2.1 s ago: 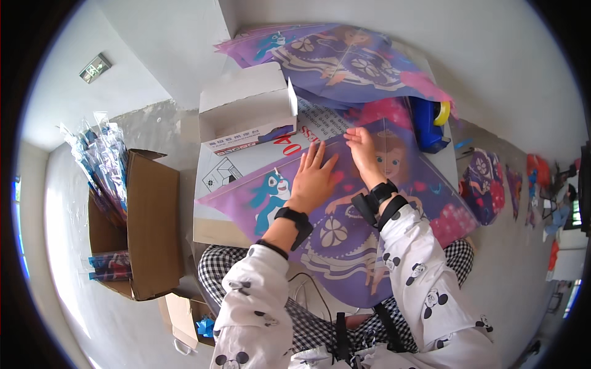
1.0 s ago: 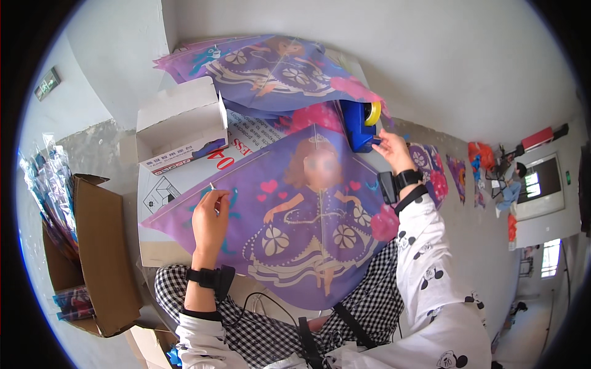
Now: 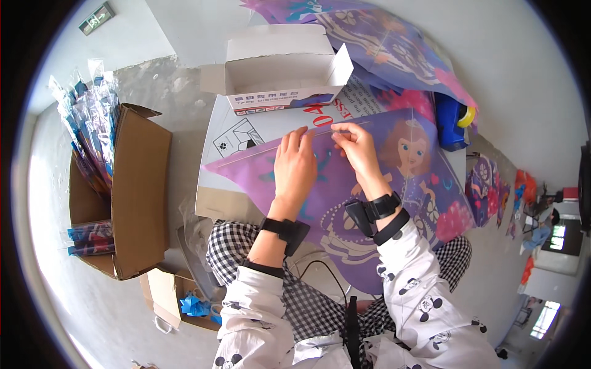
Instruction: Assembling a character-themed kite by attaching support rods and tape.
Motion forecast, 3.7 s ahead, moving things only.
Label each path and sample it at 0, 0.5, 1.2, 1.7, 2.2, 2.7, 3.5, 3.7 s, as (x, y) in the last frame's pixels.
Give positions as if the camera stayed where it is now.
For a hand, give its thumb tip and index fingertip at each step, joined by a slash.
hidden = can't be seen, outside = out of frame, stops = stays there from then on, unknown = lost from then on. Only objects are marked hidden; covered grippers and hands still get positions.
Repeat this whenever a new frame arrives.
left hand: (308, 154)/(311, 133) (312, 150)/(315, 125) (315, 145)/(320, 126) (326, 155)/(329, 129) (328, 141)/(330, 119) (326, 139)/(327, 131) (266, 142)/(266, 129) (263, 154)/(263, 140)
right hand: (333, 137)/(336, 124) (326, 132)/(342, 127) (340, 126)/(339, 128) (446, 162)/(447, 160) (458, 128)/(455, 131) (461, 144)/(458, 144) (354, 155)/(353, 141) (294, 150)/(311, 127)

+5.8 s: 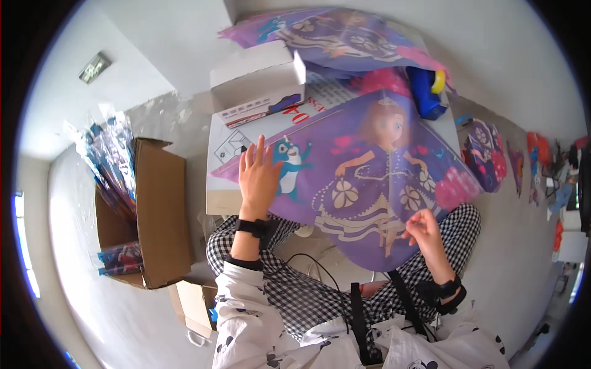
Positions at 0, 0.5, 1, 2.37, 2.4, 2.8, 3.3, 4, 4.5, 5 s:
purple princess kite with rods: (384, 172) (379, 170) (381, 169) (329, 19) (333, 22) (342, 28) stops
left hand: (278, 166)/(269, 144) (272, 158)/(246, 138) (294, 207)/(302, 214) (237, 34)/(224, 44) (240, 36)/(224, 44) (362, 178)/(355, 152) (365, 171)/(357, 157) stops
right hand: (406, 218)/(410, 216) (430, 220)/(428, 225) (459, 188)/(453, 190) (427, 60)/(434, 61) (427, 61)/(435, 63) (430, 82)/(448, 80) (483, 188)/(478, 193) (491, 186)/(489, 192) (496, 194)/(494, 196) (496, 190)/(495, 194)

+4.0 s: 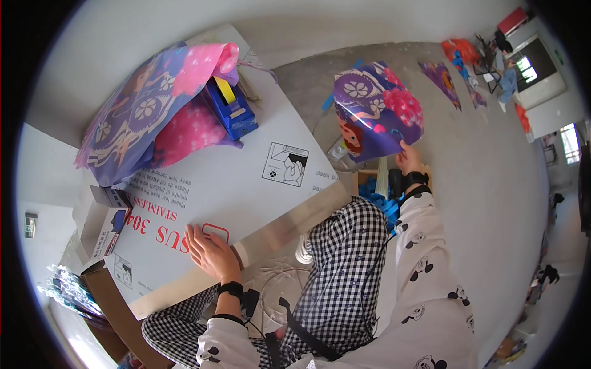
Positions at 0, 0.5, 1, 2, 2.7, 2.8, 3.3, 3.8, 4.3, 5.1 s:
folded purple princess kite sheet: (379, 111) (378, 111) (376, 111) (376, 112) (383, 109) (393, 103) (416, 101) (175, 269) (185, 274) (186, 271)
left hand: (210, 235)/(195, 226) (210, 233)/(196, 225) (209, 234)/(194, 226) (210, 233)/(196, 225) (210, 233)/(195, 226) (211, 233)/(196, 225) (209, 234)/(194, 226) (178, 295)/(170, 269) (194, 285)/(200, 287) (158, 272)/(161, 275)
right hand: (401, 136)/(403, 143) (415, 139)/(414, 143) (406, 139)/(409, 143) (404, 140)/(410, 143) (428, 108)/(432, 106) (438, 104)/(442, 101) (464, 114)/(467, 107) (265, 279)/(266, 272) (257, 287)/(256, 278) (318, 236)/(324, 209)

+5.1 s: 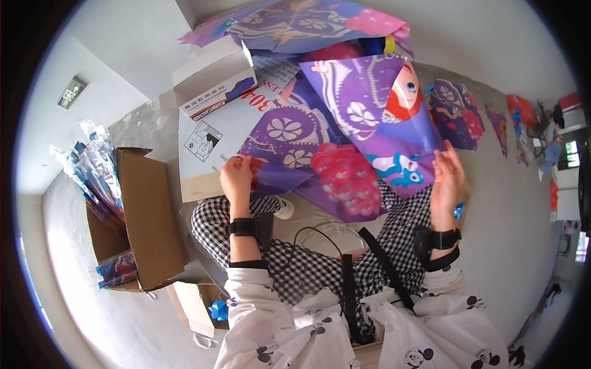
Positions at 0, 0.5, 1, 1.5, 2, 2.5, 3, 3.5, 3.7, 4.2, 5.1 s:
folded purple princess kite sheet: (300, 157) (303, 157) (337, 129) (422, 165) stops
purple princess kite sheet: (379, 115) (464, 162) (476, 193) (465, 182) (412, 188) (376, 201) (387, 202) (400, 211) (405, 212) (406, 210) (389, 199)
left hand: (249, 157)/(246, 163) (244, 159)/(234, 147) (344, 167)/(339, 139) (391, 229)/(386, 223) (374, 208)/(401, 232) (377, 229)/(375, 230) (405, 231)/(397, 221) (415, 234)/(406, 219) (418, 243)/(413, 227) (416, 240)/(410, 224) (403, 229)/(401, 221)
right hand: (441, 154)/(445, 142) (512, 181)/(515, 182) (514, 214)/(512, 211) (480, 216)/(485, 208) (433, 249)/(445, 244) (386, 262)/(393, 250) (400, 255)/(419, 218) (425, 231)/(420, 213) (428, 228)/(420, 212) (426, 230)/(417, 212) (413, 236)/(410, 214)

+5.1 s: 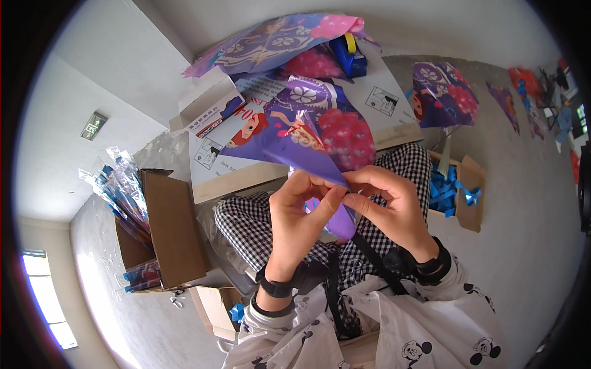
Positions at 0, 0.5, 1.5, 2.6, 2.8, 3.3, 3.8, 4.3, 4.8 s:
purple princess kite sheet: (316, 164) (328, 143) (345, 119) (350, 116) (323, 130) (311, 138) (315, 140) stops
left hand: (340, 191)/(335, 184) (252, 140)/(252, 143) (333, 156)/(323, 155) (299, 198)/(299, 197) (303, 215)/(299, 217) (283, 210)/(271, 208) (308, 188)/(306, 173) (248, 187)/(248, 170) (249, 197)/(247, 175)
right hand: (348, 196)/(344, 176) (376, 116)/(377, 109) (332, 200)/(335, 178) (347, 23)/(339, 15) (299, 71)/(286, 54) (353, 185)/(339, 159) (361, 175)/(351, 163) (371, 155)/(368, 143) (388, 150)/(389, 127)

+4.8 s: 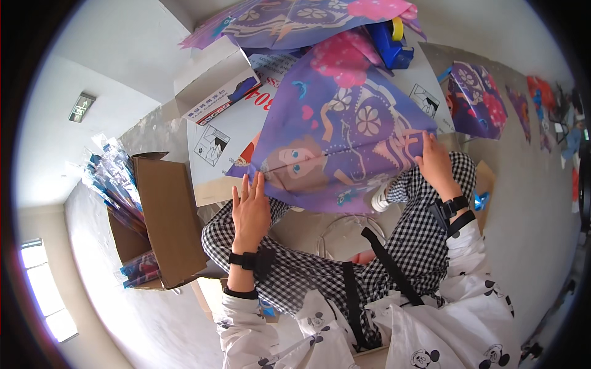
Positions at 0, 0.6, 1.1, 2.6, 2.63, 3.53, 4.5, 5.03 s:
left hand: (262, 199)/(260, 174) (310, 187)/(313, 171) (327, 175)/(330, 157) (307, 139)/(283, 127) (298, 139)/(274, 128) (307, 160)/(293, 137) (264, 173)/(245, 159) (224, 213)/(223, 208)
right hand: (420, 157)/(425, 133) (380, 157)/(381, 142) (348, 166)/(344, 146) (348, 120)/(359, 100) (360, 115)/(371, 96) (417, 106)/(426, 92) (418, 141)/(430, 122) (474, 171)/(480, 157)

